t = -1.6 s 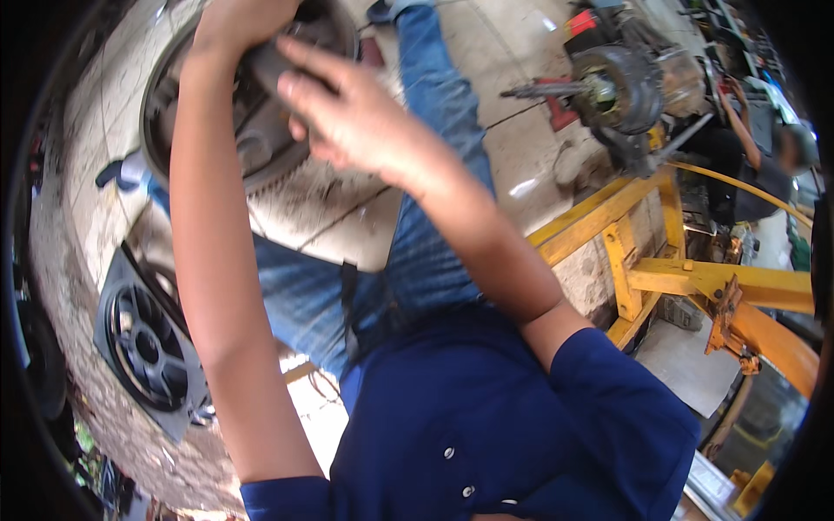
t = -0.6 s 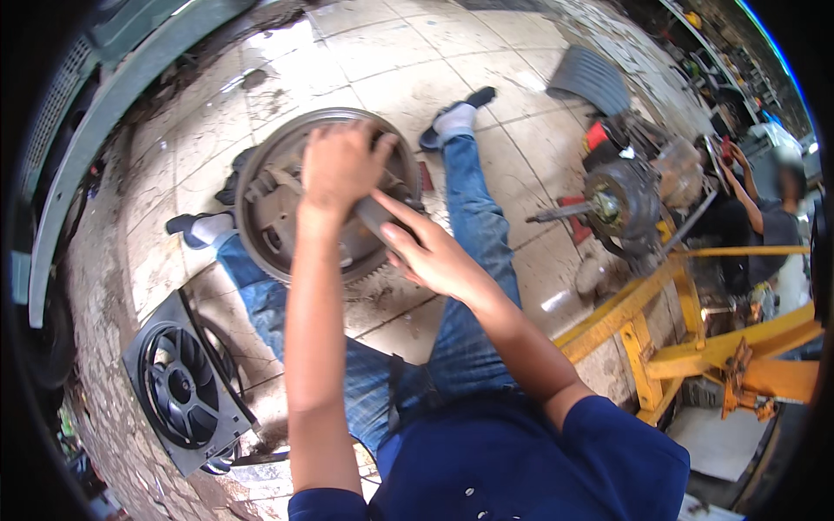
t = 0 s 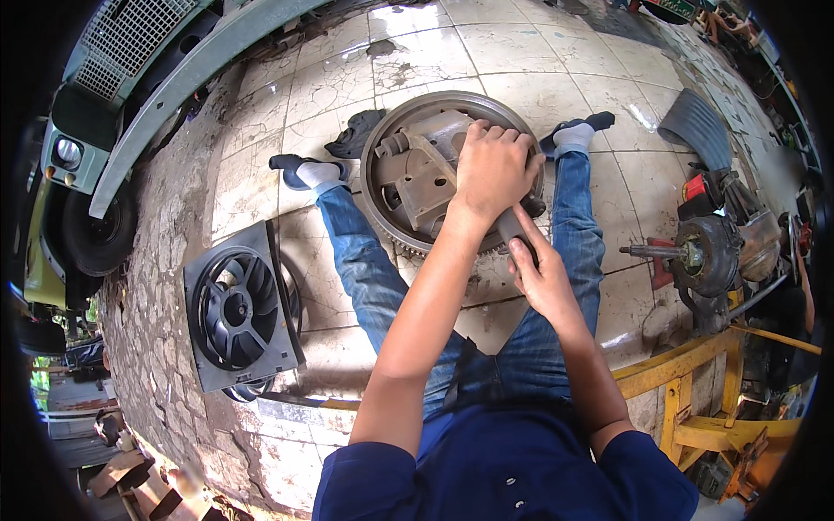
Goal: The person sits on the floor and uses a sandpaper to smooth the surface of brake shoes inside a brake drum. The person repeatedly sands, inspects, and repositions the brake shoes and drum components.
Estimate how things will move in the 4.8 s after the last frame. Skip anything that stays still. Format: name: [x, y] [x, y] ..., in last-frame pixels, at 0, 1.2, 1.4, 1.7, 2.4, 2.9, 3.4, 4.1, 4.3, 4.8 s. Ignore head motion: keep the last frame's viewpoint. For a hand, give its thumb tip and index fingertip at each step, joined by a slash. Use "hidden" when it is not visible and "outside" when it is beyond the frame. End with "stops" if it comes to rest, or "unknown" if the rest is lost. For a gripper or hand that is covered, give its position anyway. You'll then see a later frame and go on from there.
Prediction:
wooden-handled wire brush: [508, 224] [485, 133] [469, 147] [467, 159] [480, 153] [470, 157] [472, 131] [473, 129] [448, 145] [467, 138]
small round metal bearing: [388, 147] [405, 147] [408, 149] [402, 154] [401, 155] [389, 146] [390, 145] [377, 145] stops
left hand: [541, 159]/[524, 144] [418, 158]/[409, 133] [424, 156]/[414, 133] [416, 157]/[408, 143] [410, 156]/[411, 138] [406, 150]/[389, 135] [402, 157]/[382, 135] [374, 154]/[373, 141] stops
right hand: [513, 240]/[513, 205] [493, 160]/[488, 124] [494, 174]/[484, 137] [484, 185]/[474, 144] [502, 189]/[493, 147] [493, 194]/[483, 153] [486, 159]/[484, 126] [485, 150]/[483, 116] [461, 178]/[455, 139] [484, 167]/[483, 132]

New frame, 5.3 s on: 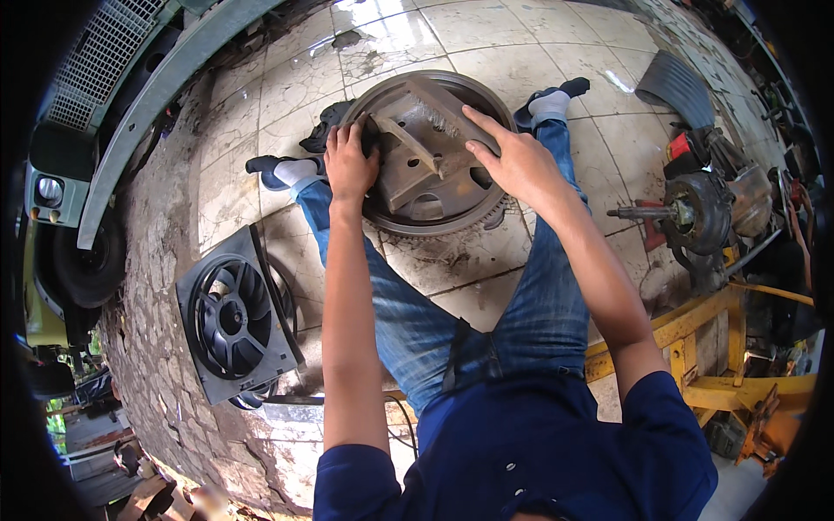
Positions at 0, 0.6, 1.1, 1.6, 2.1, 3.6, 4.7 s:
wooden-handled wire brush: [453, 111] [451, 112] [453, 112] [445, 111] [440, 108] outside [388, 55]
small round metal bearing: [361, 133] [347, 140] [341, 139] [331, 156] [261, 219] [402, 24] [331, 81]
left hand: [370, 147]/[358, 122] [357, 150]/[349, 129] [351, 152]/[345, 127] [343, 164]/[329, 150] [269, 224]/[253, 209] [385, 18]/[397, 25] [343, 84]/[338, 87]
right hand: [471, 148]/[468, 110] [469, 149]/[467, 110] [467, 149]/[468, 109] [465, 151]/[466, 111] [456, 150]/[463, 104] [487, 34]/outside [437, 93]/[410, 43]

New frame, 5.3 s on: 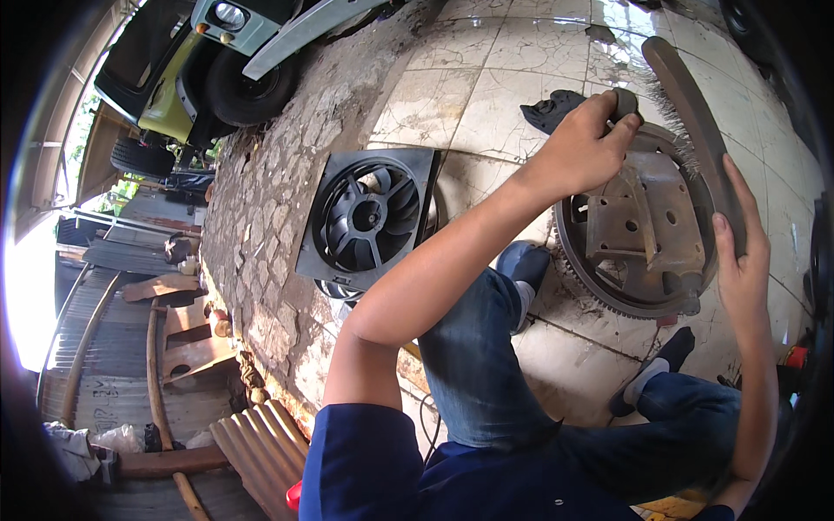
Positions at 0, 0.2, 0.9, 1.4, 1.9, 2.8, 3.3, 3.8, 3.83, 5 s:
wooden-handled wire brush: [698, 130] [666, 129] [546, 137] [558, 138] [547, 133] [546, 128] [552, 113] [683, 179] [687, 183] [694, 195]
small round metal bearing: [623, 104] [594, 108] [474, 138] [498, 133] [520, 151] [523, 150] [521, 134] [649, 184] [651, 183] [634, 170]
left hand: [636, 118]/[625, 120] [606, 123]/[596, 128] [485, 126]/[484, 132] [502, 138]/[502, 151] [528, 163]/[524, 173] [526, 151]/[528, 163] [523, 121]/[528, 132] [658, 194]/[653, 198] [657, 191]/[652, 195] [637, 185]/[633, 184]
right hand: [722, 215]/[723, 161] [698, 221]/[694, 162] [602, 198]/[575, 140] [594, 201]/[576, 140] [596, 194]/[589, 137] [593, 194]/[584, 139] [607, 187]/[596, 131] [692, 232]/[699, 183] [694, 233]/[701, 183] [699, 241]/[708, 184]

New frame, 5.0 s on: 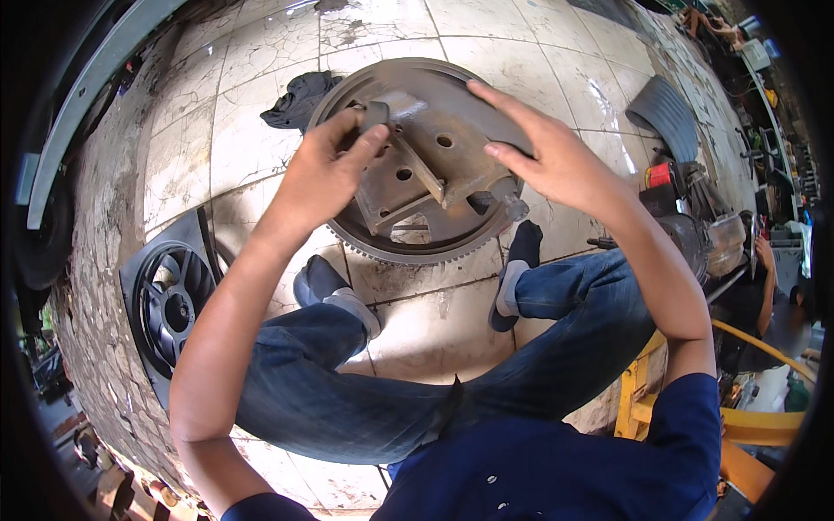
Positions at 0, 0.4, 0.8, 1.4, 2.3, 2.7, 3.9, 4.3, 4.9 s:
wooden-handled wire brush: [463, 104] [440, 164] stops
small round metal bearing: [375, 117] [368, 110] [371, 110] [353, 90] [378, 127] [371, 117] [447, 174] [439, 138] [426, 59]
red sandpaper piece: [509, 226] [509, 226] [509, 226] [495, 233] [543, 171] [577, 123] [633, 287] [629, 264] [514, 41]
left hand: [384, 131]/[383, 132] [375, 127]/[382, 118] [370, 131]/[389, 118] [367, 104]/[372, 100] [379, 149]/[374, 128] [379, 135]/[370, 123] [455, 186]/[446, 179] [451, 157]/[431, 146] [441, 84]/[424, 62]
right hand: [489, 147]/[473, 85] [509, 137]/[489, 98] [511, 106]/[502, 108] [489, 242]/[502, 218] [487, 226]/[494, 216] [567, 132]/[564, 111] [513, 193]/[485, 147] [507, 177]/[481, 121] [473, 79]/[437, 39]

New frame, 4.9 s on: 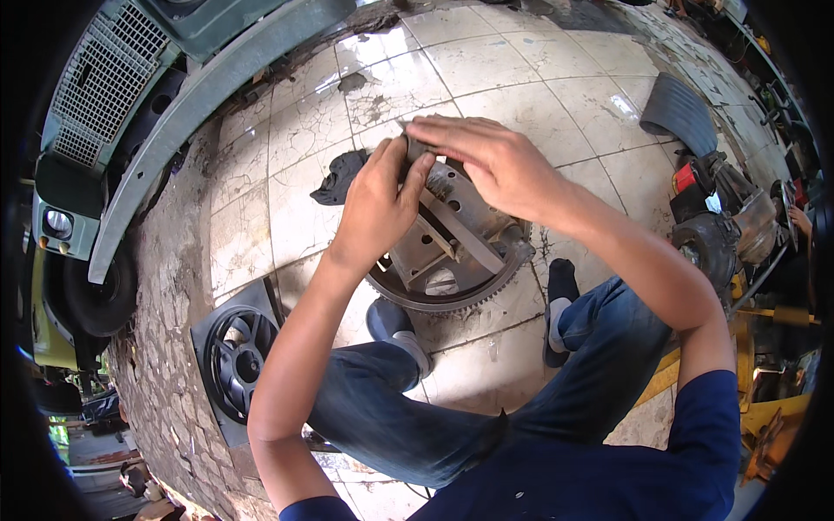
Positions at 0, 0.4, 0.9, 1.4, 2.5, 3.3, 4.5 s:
small round metal bearing: [416, 147] [424, 182] [419, 170] [443, 154] [460, 168] [465, 173] [456, 179]
red sandpaper piece: [437, 141] [449, 145] [448, 129] [474, 150] [490, 164] [509, 180] [498, 189]
left hand: [430, 164]/[416, 148] [443, 191]/[435, 178] [443, 177]/[443, 173] [468, 170]/[461, 158] [482, 189]/[471, 166] [484, 186]/[477, 175] [479, 191]/[470, 167]
right hand: [450, 157]/[411, 136] [462, 186]/[425, 168] [465, 181]/[421, 159] [494, 166]/[447, 130] [511, 179]/[460, 157] [519, 174]/[468, 151] [496, 191]/[460, 159]

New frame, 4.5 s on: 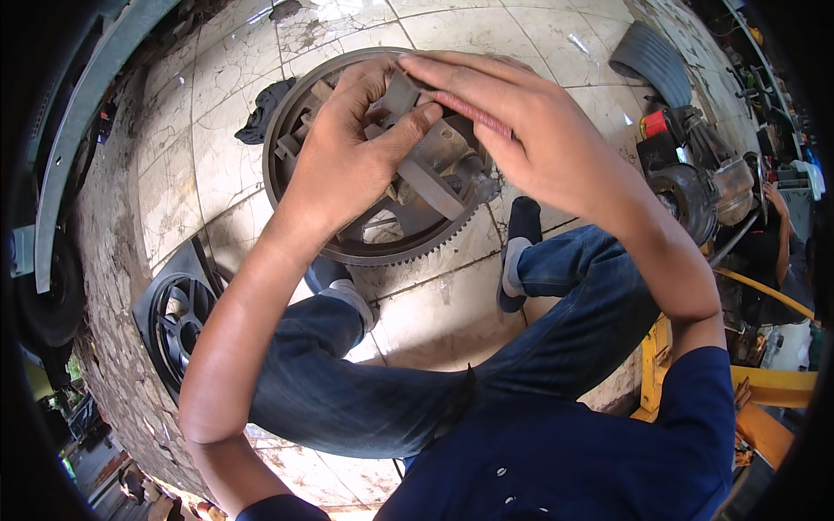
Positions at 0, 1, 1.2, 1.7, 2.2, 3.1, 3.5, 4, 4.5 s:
small round metal bearing: [400, 95] [399, 92] [398, 86] [418, 94] [411, 95] [403, 103] [400, 97] [388, 100] [385, 109]
red sandpaper piece: [463, 108] [459, 93] [464, 83] [458, 90] [459, 90] [462, 115] [465, 108] [463, 116] [460, 128]
left hand: [432, 111]/[420, 80] [428, 108]/[419, 92] [427, 96]/[420, 84] [434, 116]/[419, 94] [428, 123]/[429, 97] [419, 115]/[420, 121] [418, 113]/[421, 109] [420, 107]/[420, 103] [417, 116]/[411, 108]
right hand: [459, 111]/[406, 63] [469, 100]/[409, 58] [485, 106]/[423, 57] [479, 106]/[416, 57] [475, 106]/[416, 57] [463, 123]/[404, 82] [469, 115]/[402, 82] [463, 122]/[403, 77] [470, 120]/[394, 85]

